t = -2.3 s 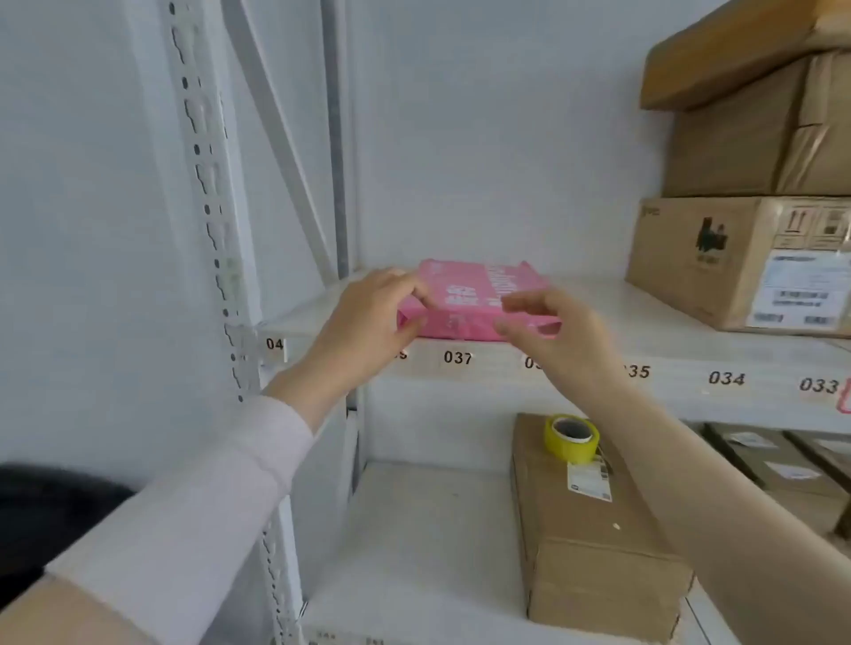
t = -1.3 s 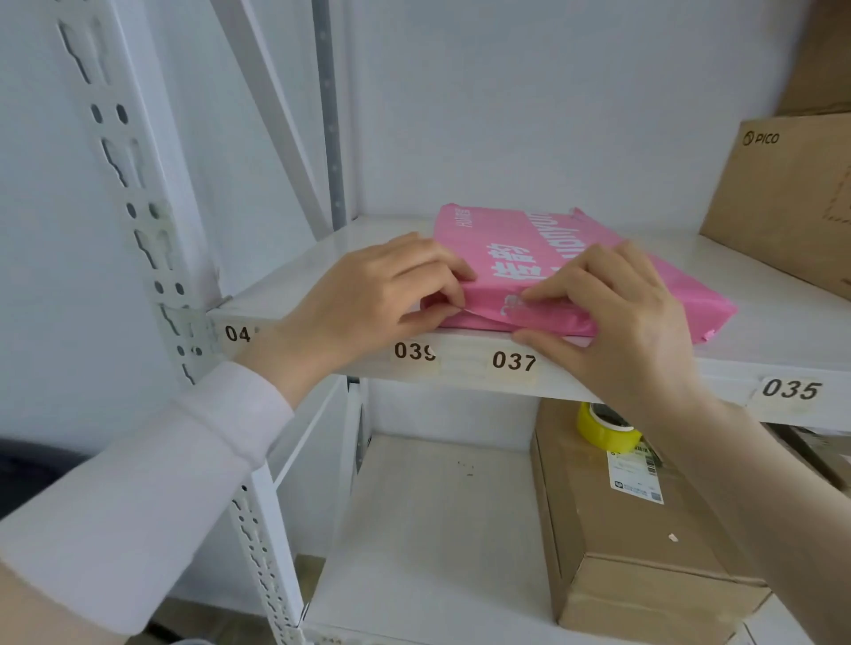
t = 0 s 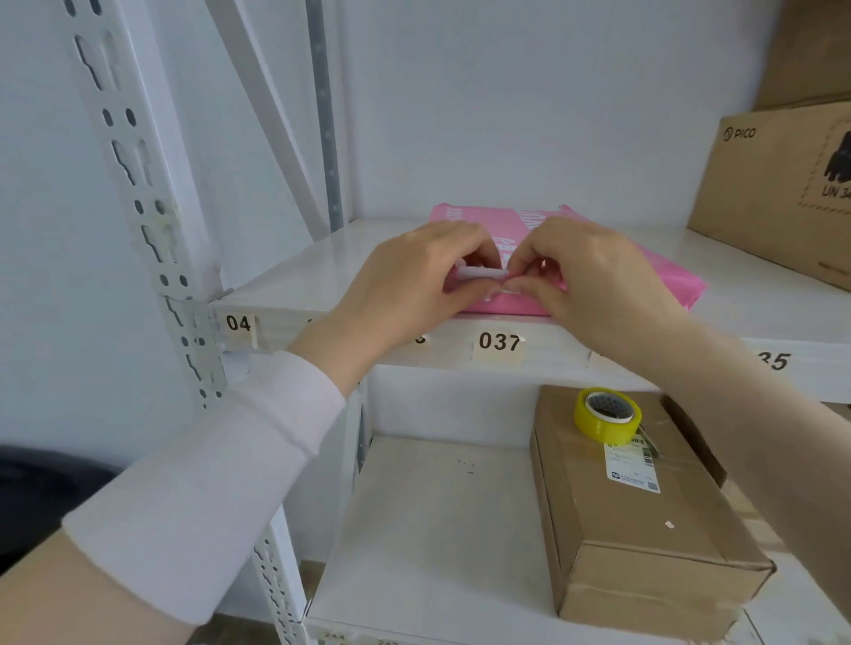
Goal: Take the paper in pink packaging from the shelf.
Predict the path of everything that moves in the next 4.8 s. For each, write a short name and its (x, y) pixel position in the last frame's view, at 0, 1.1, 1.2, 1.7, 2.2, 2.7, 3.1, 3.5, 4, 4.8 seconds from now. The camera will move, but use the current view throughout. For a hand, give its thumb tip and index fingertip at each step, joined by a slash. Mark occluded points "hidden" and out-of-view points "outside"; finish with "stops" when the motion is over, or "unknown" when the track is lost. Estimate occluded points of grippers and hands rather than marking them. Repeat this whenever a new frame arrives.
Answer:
pink paper ream package: (521, 239) (537, 256) (538, 255) (580, 254) (584, 250) (574, 251) (561, 247) (566, 252) (591, 255) (572, 262)
left hand: (500, 282)/(490, 266) (493, 281)/(496, 268) (516, 291)/(513, 271) (591, 263)/(549, 259) (646, 275)/(609, 260) (621, 254)/(626, 238) (672, 308)/(638, 303) (673, 302)/(623, 302) (549, 318)/(512, 307) (418, 302)/(402, 295)
right hand: (504, 279)/(510, 274) (564, 295)/(585, 283) (579, 280)/(588, 286) (603, 312)/(615, 279) (646, 270)/(654, 263) (680, 277)/(687, 279) (690, 275)/(693, 292) (713, 285)/(709, 289) (711, 287)/(712, 286) (489, 311)/(507, 321)

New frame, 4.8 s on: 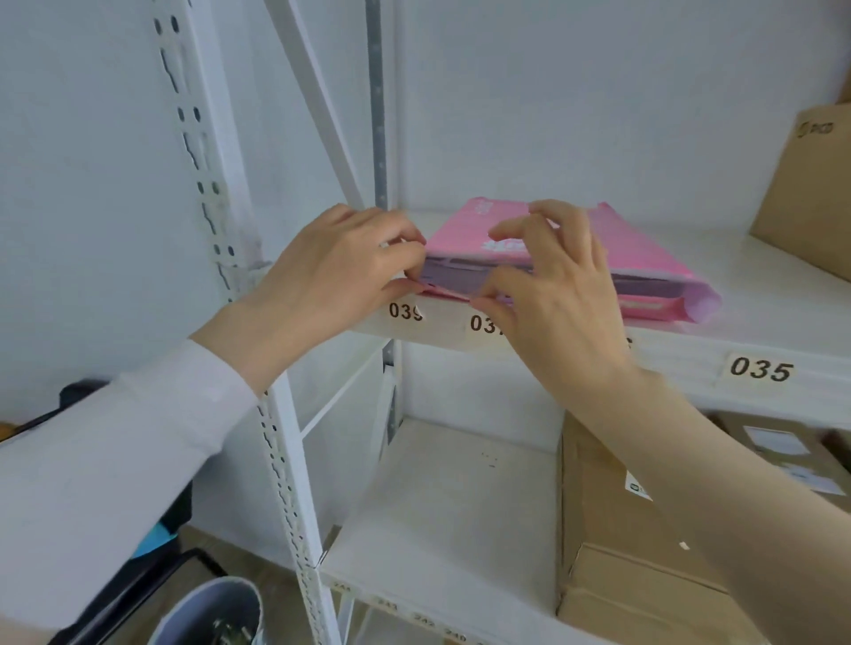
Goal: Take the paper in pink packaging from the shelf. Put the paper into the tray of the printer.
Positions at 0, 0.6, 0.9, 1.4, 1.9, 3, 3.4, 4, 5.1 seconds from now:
pink paper ream package: (558, 253) (551, 246) (554, 245) (540, 242) (545, 247) (549, 234) (550, 233) (544, 240) (544, 240)
stack of white paper sheets: hidden hidden hidden hidden hidden (544, 261) (544, 261) (543, 270) (538, 354)
left hand: (414, 281)/(402, 274) (491, 296)/(454, 307) (494, 282)/(480, 269) (453, 275)/(441, 272) (407, 261)/(399, 267) (487, 251)/(479, 255) (489, 238)/(476, 252) (492, 250)/(480, 260) (446, 366)/(464, 359)
right hand: (478, 295)/(496, 306) (563, 314)/(577, 319) (569, 298)/(587, 313) (558, 280)/(577, 280) (511, 300)/(517, 315) (614, 240)/(623, 257) (621, 243)/(616, 252) (621, 257)/(610, 261) (648, 378)/(644, 376)

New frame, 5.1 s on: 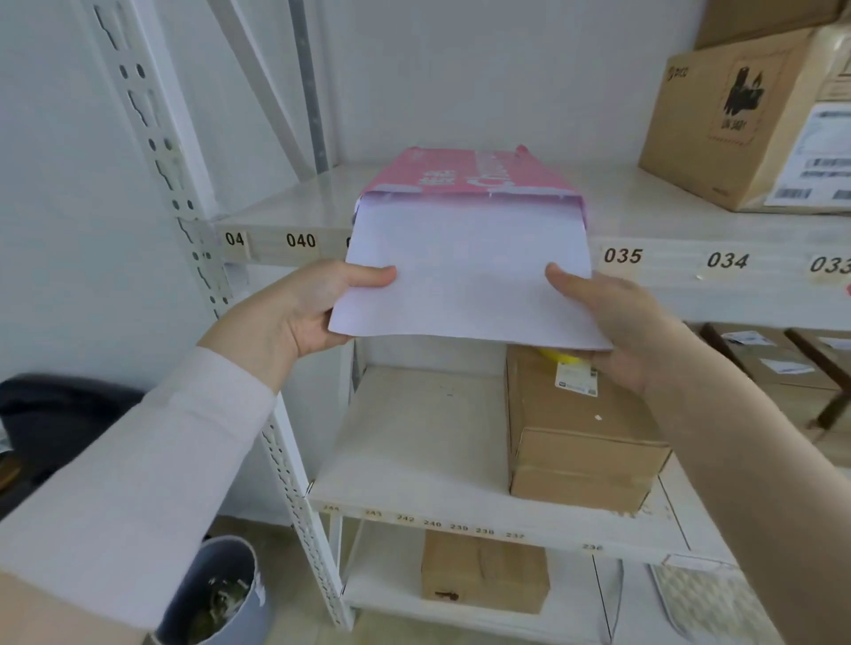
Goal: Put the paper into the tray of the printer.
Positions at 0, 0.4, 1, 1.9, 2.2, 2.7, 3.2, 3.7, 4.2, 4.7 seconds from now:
stack of white paper sheets: (468, 258) (460, 331) outside outside hidden hidden hidden hidden hidden hidden
left hand: (400, 274)/(414, 268) (379, 387)/(401, 376) outside outside unknown
right hand: (543, 263)/(545, 269) (551, 401)/(532, 371) outside unknown

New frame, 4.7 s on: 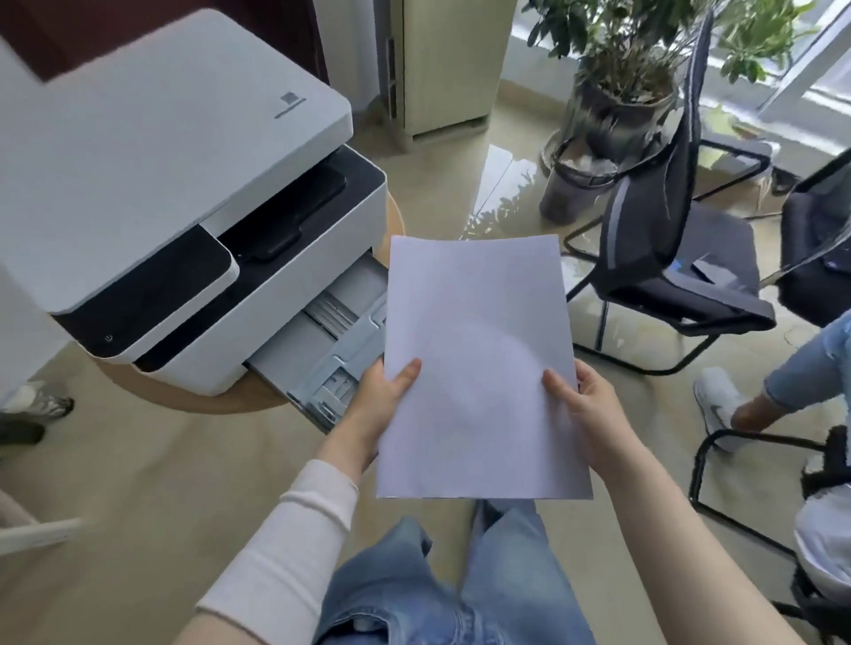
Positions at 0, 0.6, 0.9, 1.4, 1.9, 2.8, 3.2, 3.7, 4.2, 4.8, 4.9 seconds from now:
stack of white paper sheets: (480, 366) (452, 340) (424, 360) (385, 350) (368, 343) stops
left hand: (419, 360)/(420, 353) (408, 365)/(399, 365) (379, 387)/(370, 393) (349, 378)/(353, 383) (338, 360)/(328, 390) (339, 407)/(323, 407) (354, 409)/(304, 407) (379, 404)/(303, 413) (390, 399)/(308, 403) (391, 402)/(390, 380) (395, 391)/(381, 377)
right hand: (542, 372)/(538, 364) (485, 309)/(482, 311) (453, 327)/(453, 329) (413, 319)/(414, 323) (420, 318)/(415, 322) (426, 324)/(410, 305) (428, 344)/(422, 301) (419, 355)/(421, 292) (419, 361)/(425, 293) (432, 388)/(426, 382) (430, 389)/(425, 383)

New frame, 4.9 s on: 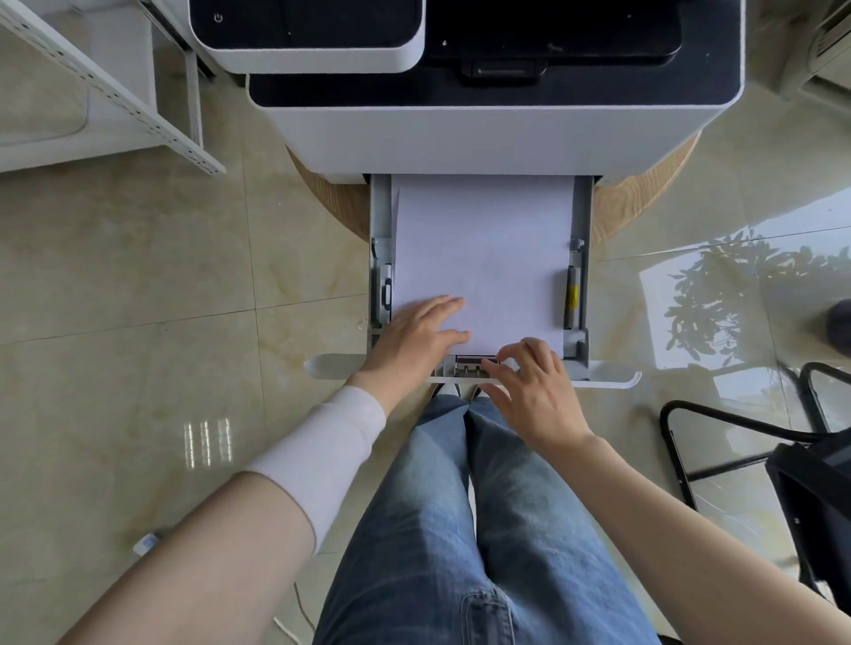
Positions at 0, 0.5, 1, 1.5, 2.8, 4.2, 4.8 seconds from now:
left hand: (458, 339)/(462, 312) (455, 327)/(467, 274) (444, 344)/(458, 284) (420, 336)/(453, 276) (441, 337)/(458, 307) (388, 299)/(381, 276) (394, 303)/(380, 279)
right hand: (487, 377)/(491, 362) (519, 341)/(524, 294) (515, 350)/(520, 290) (518, 349)/(522, 288) (495, 354)/(494, 340) (569, 298)/(570, 287) (571, 301)/(573, 285)

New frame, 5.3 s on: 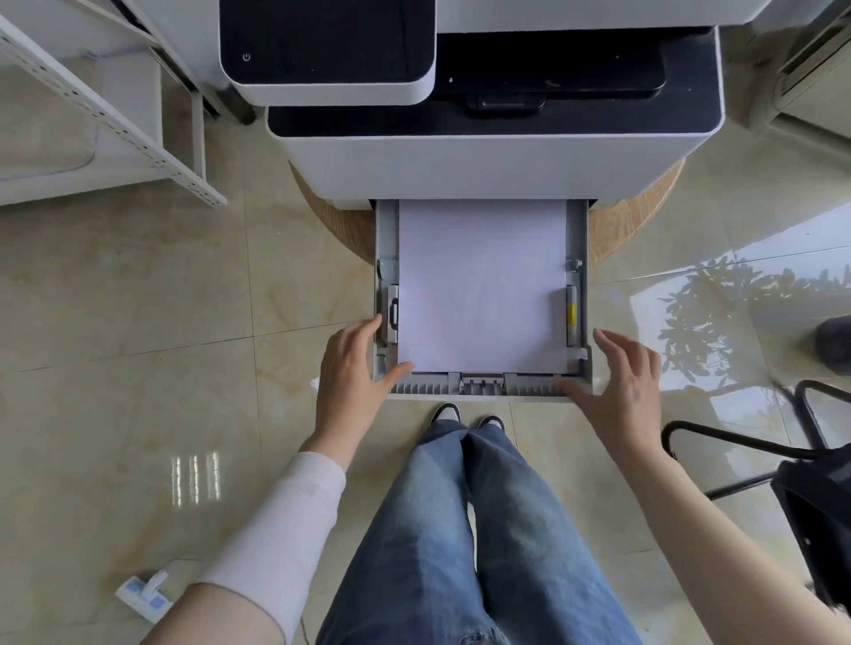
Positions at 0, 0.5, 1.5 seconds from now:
gray printer paper tray: (481, 299) (484, 296) (482, 217)
left hand: (409, 362)/(376, 317) (388, 399)/(368, 370) (389, 229)/(299, 164)
right hand: (556, 383)/(594, 335) (563, 398)/(595, 360) (563, 228)/(678, 167)

